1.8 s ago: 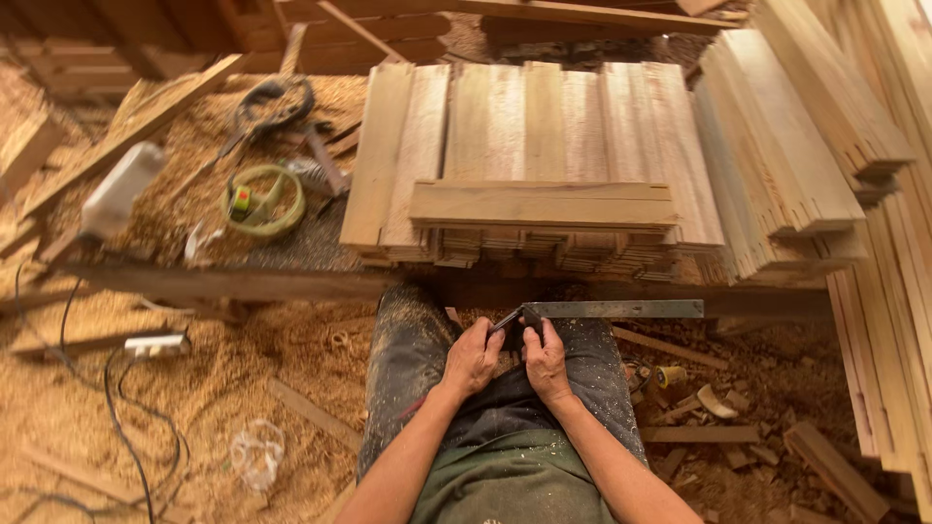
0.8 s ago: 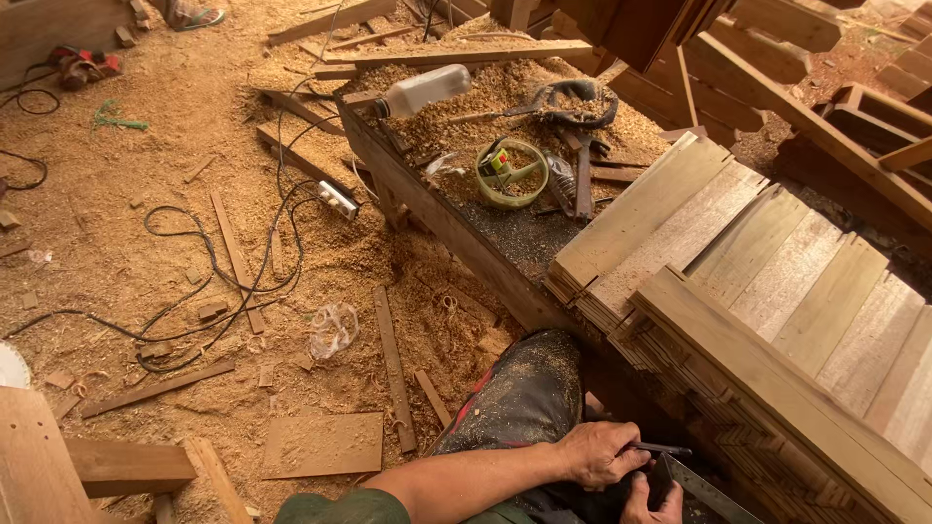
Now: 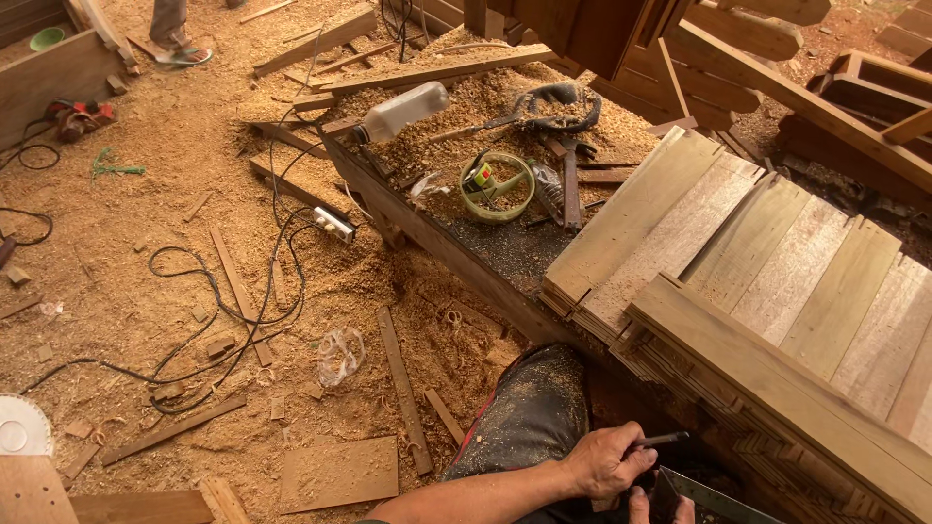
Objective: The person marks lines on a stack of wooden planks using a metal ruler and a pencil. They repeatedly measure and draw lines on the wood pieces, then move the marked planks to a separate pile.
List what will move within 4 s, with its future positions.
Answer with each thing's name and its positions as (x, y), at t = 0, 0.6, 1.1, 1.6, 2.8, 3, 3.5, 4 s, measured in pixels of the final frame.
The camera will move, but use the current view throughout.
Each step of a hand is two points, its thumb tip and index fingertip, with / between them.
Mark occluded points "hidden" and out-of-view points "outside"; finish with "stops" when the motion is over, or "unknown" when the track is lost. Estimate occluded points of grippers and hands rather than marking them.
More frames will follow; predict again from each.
metal try square: (706, 496) (672, 466) (672, 449) (607, 354) (685, 318) (684, 318) (679, 326) (670, 330)
dark pencil: (655, 441) (645, 462) (587, 445) (537, 379) (663, 322) (660, 326) (638, 317) (630, 312)
slotted yellowish wooden plank: (786, 390) (786, 390) (786, 390) (786, 394) (793, 398) (797, 395) (802, 403) (795, 406)
left hand: (654, 458)/(637, 451) (661, 498)/(629, 446) (605, 459)/(577, 452) (563, 403)/(534, 402) (679, 363)/(651, 355) (674, 366)/(647, 357) (649, 345)/(626, 350) (642, 335)/(621, 344)
right hand: (640, 483)/(658, 466) (667, 517)/(661, 514) (747, 476)/(689, 483) (748, 398)/(790, 356) (731, 312)/(734, 300) stops

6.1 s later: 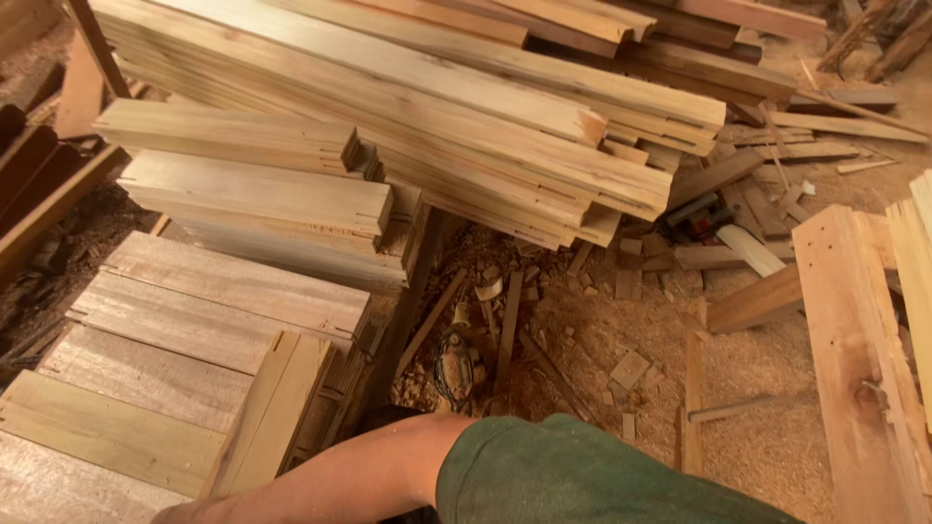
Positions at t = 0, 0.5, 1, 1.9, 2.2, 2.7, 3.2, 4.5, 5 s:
slotted yellowish wooden plank: (265, 429) (284, 421) (284, 439) outside outside outside outside outside (276, 456)

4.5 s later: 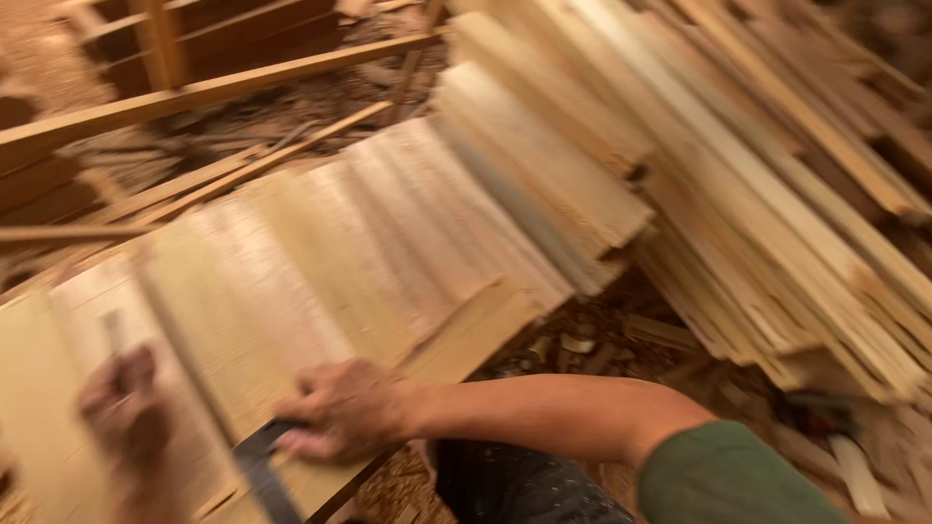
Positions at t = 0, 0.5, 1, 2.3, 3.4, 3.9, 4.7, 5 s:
metal try square: (266, 485) hidden hidden outside outside outside outside outside
dark pencil: (118, 349) hidden hidden outside outside outside outside outside
slotted yellowish wooden plank: (400, 400) (404, 343) (407, 358) (393, 484) (365, 426) (426, 388) (413, 404) (400, 370)
right hand: (286, 451)/(290, 426) (249, 402)/(262, 384) (256, 448)/(236, 417) (281, 510)/(288, 469) (382, 425)/(419, 396) (456, 388)/(439, 364) (410, 442)/(375, 427) (401, 392)/(359, 387)

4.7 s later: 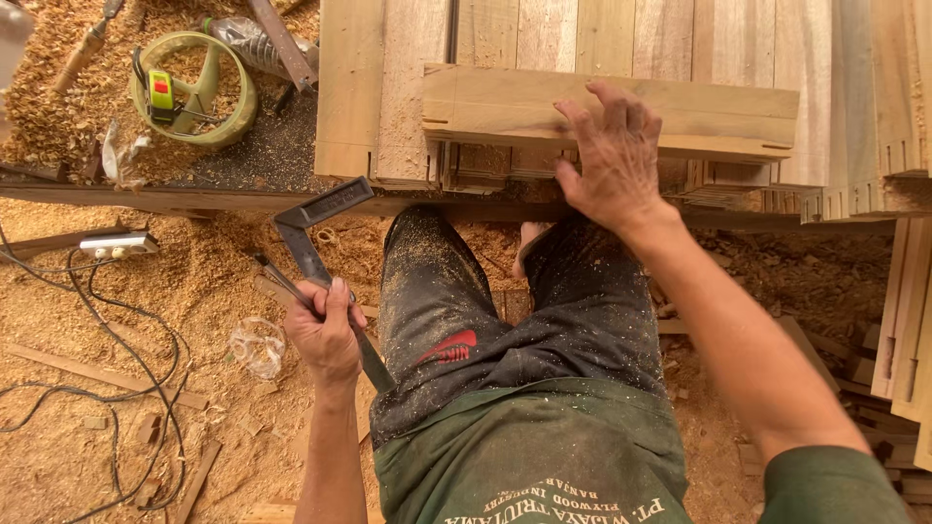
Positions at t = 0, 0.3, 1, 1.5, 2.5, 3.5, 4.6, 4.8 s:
metal try square: (313, 265) (298, 266) (306, 262) (338, 240) (607, 207) (695, 152) (681, 163) (679, 165)
dark pencil: (288, 285) (277, 286) (286, 286) (311, 266) (626, 296) (698, 240) (877, 243) (869, 224)
slotted yellowish wooden plank: (612, 112) (615, 91) (622, 61) (617, 98) (666, 114) (590, 112) (600, 106) (599, 108)
left hand: (337, 281)/(329, 309) (324, 284)/(317, 311) (332, 286)/(321, 310) (358, 271)/(344, 294) (589, 248)/(584, 194) (643, 179)/(687, 73) (652, 169)/(700, 65) (649, 169)/(696, 66)
right hand: (572, 157)/(571, 103) (596, 117)/(573, 79) (553, 82)/(590, 61) (530, 154)/(561, 85) (619, 314)/(635, 279) (688, 238)/(655, 216) (870, 242)/(804, 226) (877, 212)/(803, 216)

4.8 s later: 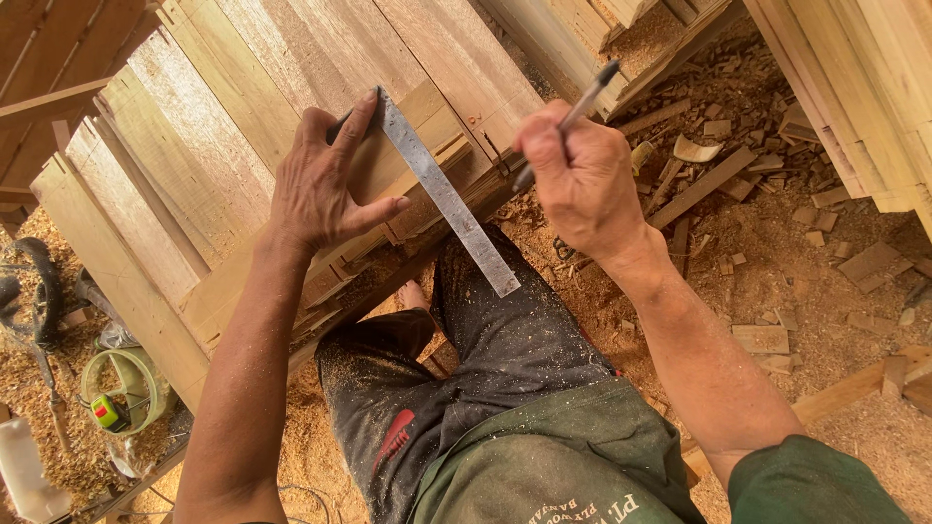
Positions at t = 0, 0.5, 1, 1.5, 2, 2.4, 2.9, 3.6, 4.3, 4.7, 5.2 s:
metal try square: (434, 175) (434, 174) (433, 173) (432, 173) (433, 173) (431, 176) (433, 177) (398, 197) (460, 344) (474, 336) (469, 333)
dark pencil: (568, 124) (491, 142) (468, 161) (444, 120) (456, 143) (478, 129) (458, 118) (585, 234) (480, 236) (366, 162) (304, 161)
slotted yellowish wooden plank: (328, 211) (329, 206) (328, 206) (327, 206) (327, 207) (325, 212) (323, 214) (317, 214) (317, 214) (312, 238) (307, 240)
left hand: (406, 213)/(365, 99) (409, 212)/(365, 96) (408, 208)/(366, 98) (407, 208)/(364, 98) (405, 206)/(364, 99) (403, 205)/(363, 100) (401, 208)/(362, 102) (367, 200)/(326, 142) (408, 339)/(391, 319) (421, 333)/(404, 314) (414, 333)/(398, 314)
right hand: (540, 129)/(524, 156) (465, 135)/(453, 132) (436, 155)/(457, 172) (405, 115)/(404, 112) (422, 143)/(455, 164) (439, 127)/(459, 149) (426, 114)/(439, 144) (575, 223)/(548, 221) (463, 254)/(452, 231) (401, 242)/(342, 164) (372, 243)/(327, 179)

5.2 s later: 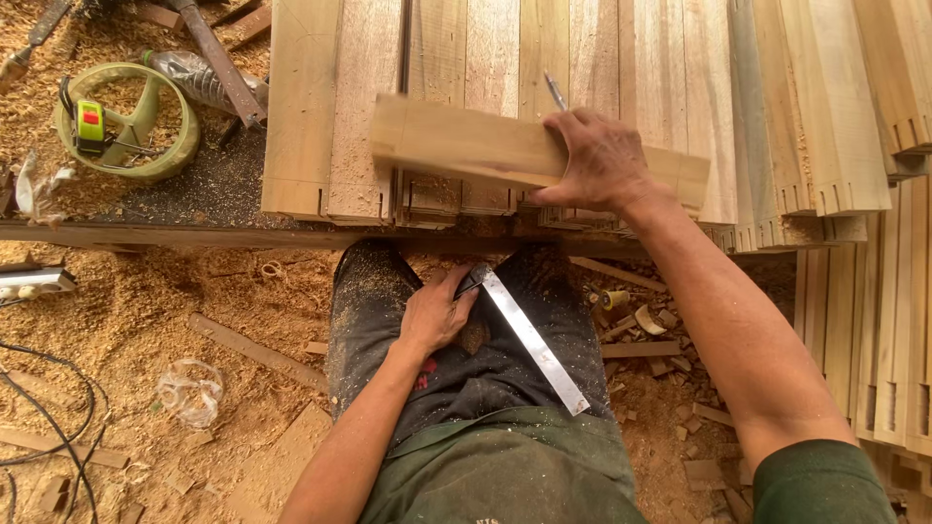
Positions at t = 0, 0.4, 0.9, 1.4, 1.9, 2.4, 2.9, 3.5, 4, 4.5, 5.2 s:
metal try square: (521, 326) (514, 321) (511, 325) (503, 320) (523, 327) (525, 309) (527, 307) (356, 281) (369, 331) (353, 294) (406, 148)
dark pencil: (558, 99) (626, 53) (642, 33) hidden hidden hidden (575, 77) (451, 232) (414, 224) (352, 238) (205, 242)
slotted yellowish wooden plank: (539, 154) (577, 92) (611, 84) (613, 60) stops
slotted tan wooden plank: (903, 65) (903, 65) (903, 65) (914, 91) (921, 107) (826, 26) (514, 137) (481, 132) (481, 132) (481, 132) (494, 123)
left hand: (473, 291)/(465, 265) (468, 287)/(462, 263) (467, 287)/(461, 263) (465, 283)/(455, 262) (476, 285)/(467, 267) (477, 276)/(466, 259) (468, 279)/(459, 254) (429, 274)/(442, 265) (421, 345)/(416, 299) (360, 278)/(350, 261) (202, 247)/(237, 237)
right hand: (532, 198)/(549, 126) (550, 96)/(601, 66) (564, 95)/(640, 22) unknown

